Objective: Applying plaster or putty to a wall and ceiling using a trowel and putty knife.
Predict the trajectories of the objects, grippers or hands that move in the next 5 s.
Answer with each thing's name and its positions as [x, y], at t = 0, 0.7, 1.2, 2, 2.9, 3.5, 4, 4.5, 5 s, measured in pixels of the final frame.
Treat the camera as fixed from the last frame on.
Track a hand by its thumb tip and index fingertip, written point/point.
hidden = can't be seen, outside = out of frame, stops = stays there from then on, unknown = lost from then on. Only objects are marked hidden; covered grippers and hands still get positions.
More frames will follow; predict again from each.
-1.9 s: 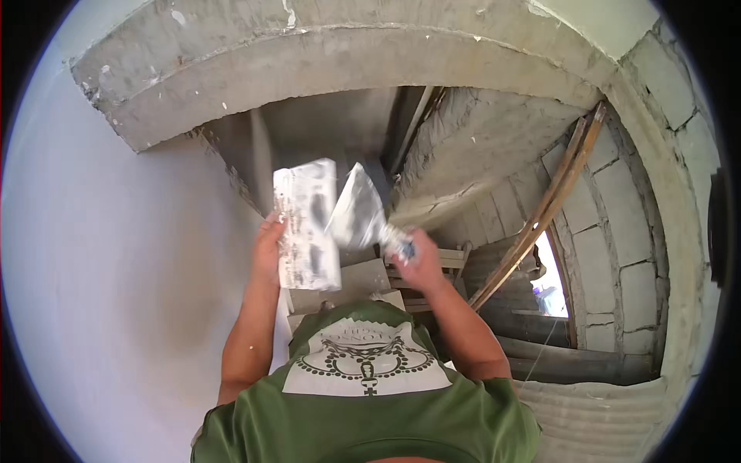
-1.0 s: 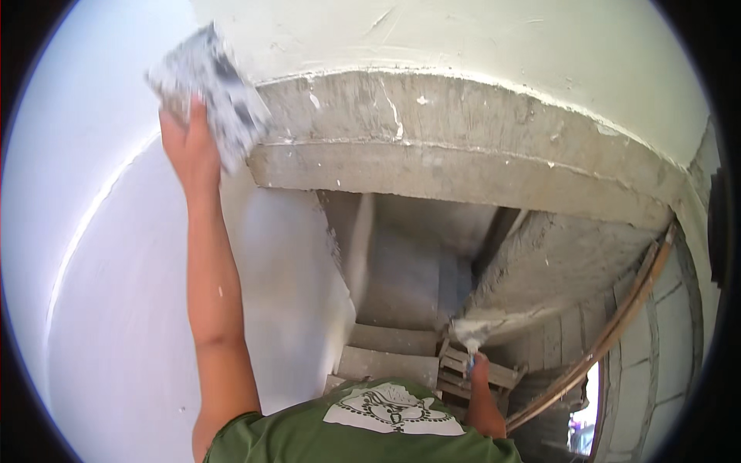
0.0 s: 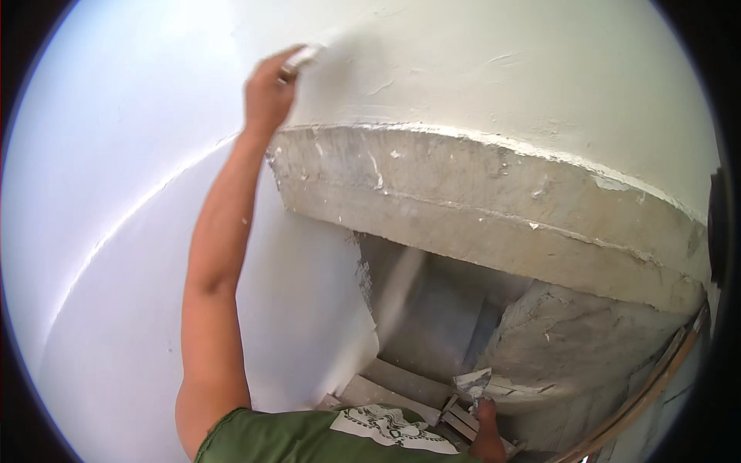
rectangular plastering trowel: [301, 60] [282, 15] [315, 115] [352, 107] [304, 1] [409, 130] outside [347, 26] [290, 12]
blue-handled putty knife: [474, 387] [480, 419] [467, 410] [472, 438] [488, 435] [479, 428] [470, 450] [475, 415] [458, 446]
left hand: [295, 71]/[301, 46] [281, 25]/[286, 1] [290, 127]/[314, 107] [332, 119]/[359, 98] outside [389, 131]/[421, 117] outside [337, 48]/[345, 23] [287, 24]/[293, 0]
right hand: [475, 401]/[479, 400] [473, 432]/[474, 436] [469, 418]/[468, 424] [468, 448]/[462, 452] [479, 448]/[480, 451] [478, 437]/[470, 441] [467, 455]/[458, 458] [472, 433]/[470, 437] [460, 453]/[452, 456]

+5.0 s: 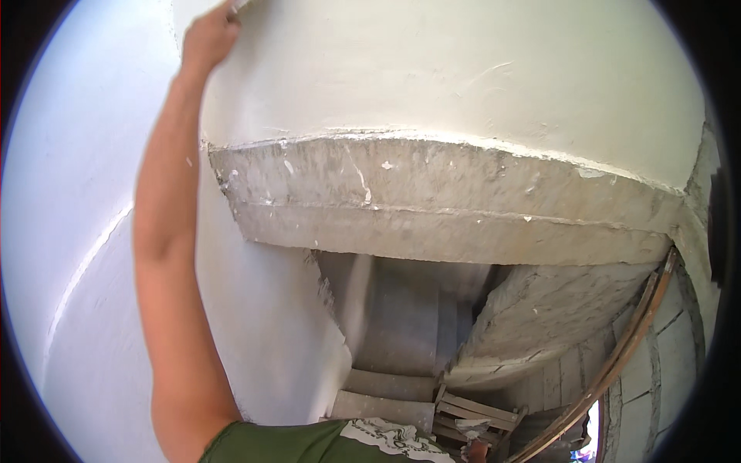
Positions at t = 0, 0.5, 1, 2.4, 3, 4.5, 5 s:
rectangular plastering trowel: [239, 7] [241, 108] [214, 91] [195, 90] [312, 332] [330, 332] [320, 210]
blue-handled putty knife: [471, 431] [465, 382] [464, 426] [467, 345] [229, 102] [583, 134] [593, 254]
left hand: [232, 22]/outside [228, 133]/[251, 107] [203, 122]/[210, 97] [192, 124]/[189, 105] [310, 347]/[307, 332] [323, 344]/[320, 328] [289, 212]/[297, 191]
right hand: [476, 435]/[470, 441] [465, 399]/[466, 401] [465, 433]/[462, 439] [472, 379]/[484, 369] [279, 104]/[260, 102] [626, 188]/[611, 159] [599, 306]/[611, 283]

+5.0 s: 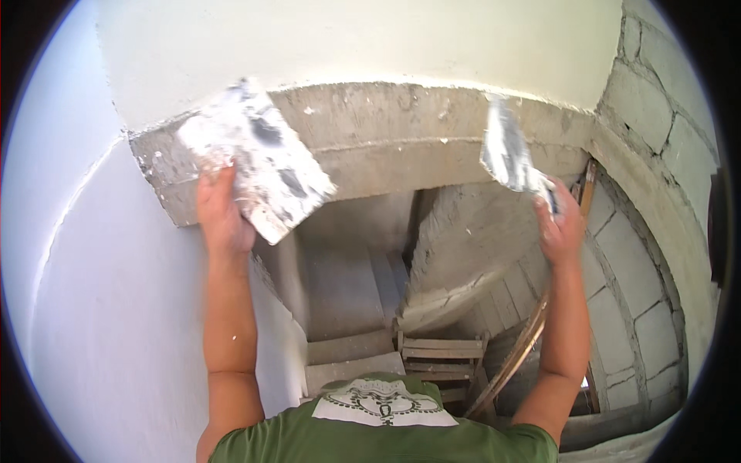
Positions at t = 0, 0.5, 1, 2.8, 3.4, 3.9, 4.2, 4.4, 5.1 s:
rectangular plastering trowel: [257, 160] [274, 203] [265, 199] [297, 285] [340, 33] [343, 44] [328, 4] [399, 30] [450, 54]
blue-handled putty knife: [512, 156] [438, 161] [355, 232] outside [497, 235] [471, 356] [477, 347] [477, 347] [473, 357]
left hand: [229, 167]/[233, 147] [251, 207]/[257, 184] [256, 205]/[252, 187] [292, 287]/[291, 276] [313, 34]/[315, 10] [328, 30]/[326, 14] outside [388, 24]/[380, 6] [444, 49]/[443, 30]
right hand: [531, 196]/[536, 178] [469, 197]/[476, 180] [427, 234]/[405, 214] outside [512, 259]/[531, 251] [479, 369]/[489, 371] [481, 361]/[486, 368] [480, 362]/[484, 371] [474, 369]/[476, 379]

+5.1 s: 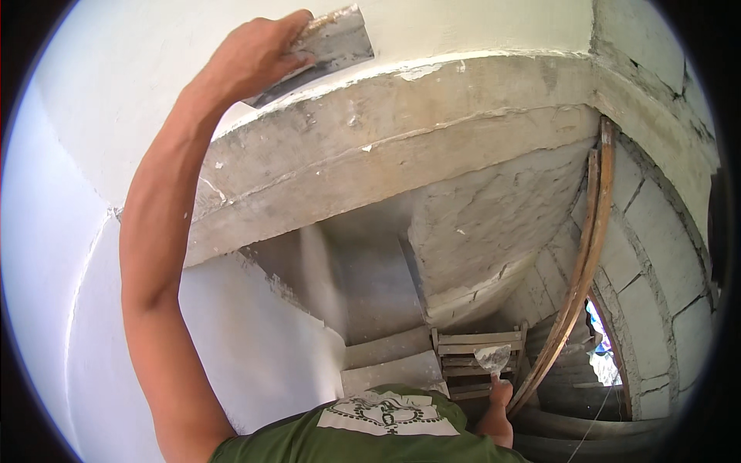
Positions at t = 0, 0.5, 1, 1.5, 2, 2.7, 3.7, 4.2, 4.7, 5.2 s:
rectangular plastering trowel: [318, 52] [311, 42] [312, 49] [272, 53] [294, 34] [418, 9] outside [437, 4] [239, 58] [165, 236]
blue-handled putty knife: [493, 361] [488, 364] [499, 366] [492, 368] [487, 354] [493, 370] [483, 351] [491, 399] [460, 374] [442, 361]
left hand: [305, 52]/[297, 30] [303, 42]/[282, 28] [296, 44]/[282, 23] [272, 45]/[256, 27] [293, 29]/[279, 12] [414, 2]/outside outside [432, 0]/[453, 4] [217, 69]/[247, 64] [180, 241]/[175, 227]
right hand: [494, 375]/[497, 386] [490, 376]/[494, 386] [498, 379]/[500, 388] [491, 380]/[492, 392] [489, 365]/[491, 376] [493, 381]/[493, 392] [484, 369]/[483, 379] [486, 411]/[484, 422] [458, 384]/[459, 396] [440, 382]/[450, 386]

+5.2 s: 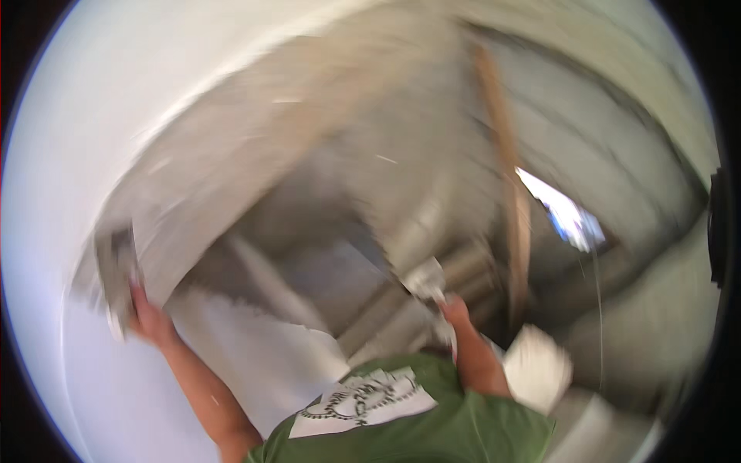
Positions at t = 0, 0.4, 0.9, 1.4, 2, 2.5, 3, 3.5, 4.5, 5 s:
rectangular plastering trowel: [118, 278] [353, 279] [389, 279] [397, 279] [421, 294] [503, 344] [436, 288] [361, 271] outside outside
blue-handled putty knife: [427, 284] [522, 374] [485, 441] [469, 453] [496, 440] [533, 394] [505, 320] [409, 249] [478, 323] [488, 320]
left hand: [135, 275]/[124, 264] [343, 271]/[346, 265] [386, 270]/[391, 262] [394, 266]/[399, 261] [421, 276]/[427, 279] [508, 317]/[515, 328] [421, 260]/[449, 264] [342, 253]/[364, 246] outside outside
right hand: [439, 302]/[449, 302] [503, 382]/[499, 390] [474, 444]/[463, 445] [456, 453]/[445, 454] [477, 443]/[472, 441] [512, 412]/[527, 409] [519, 357]/[530, 344] [435, 280]/[429, 282] [476, 342]/[478, 344] [486, 338]/[487, 341]

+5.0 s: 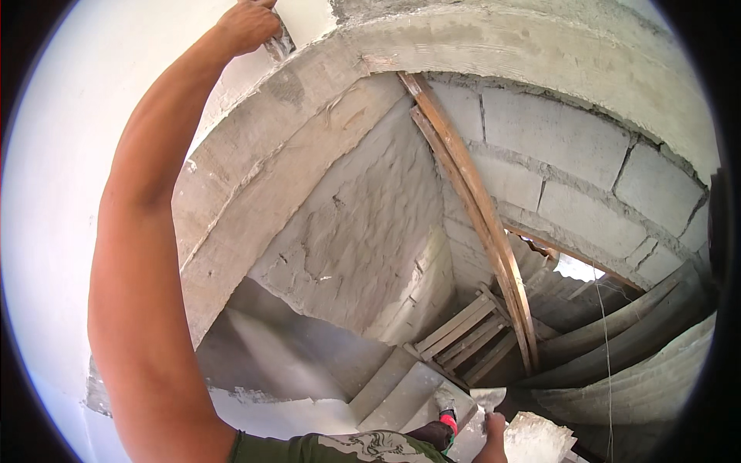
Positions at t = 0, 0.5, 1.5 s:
rectangular plastering trowel: [273, 32] [201, 66] [219, 322]
blue-handled putty knife: [487, 400] [479, 392] [312, 351]
left hand: [262, 35]/[273, 36] [193, 84]/[209, 84] [189, 323]/[198, 298]
right hand: [484, 419]/[485, 421] [479, 404]/[479, 408] [357, 394]/[358, 379]

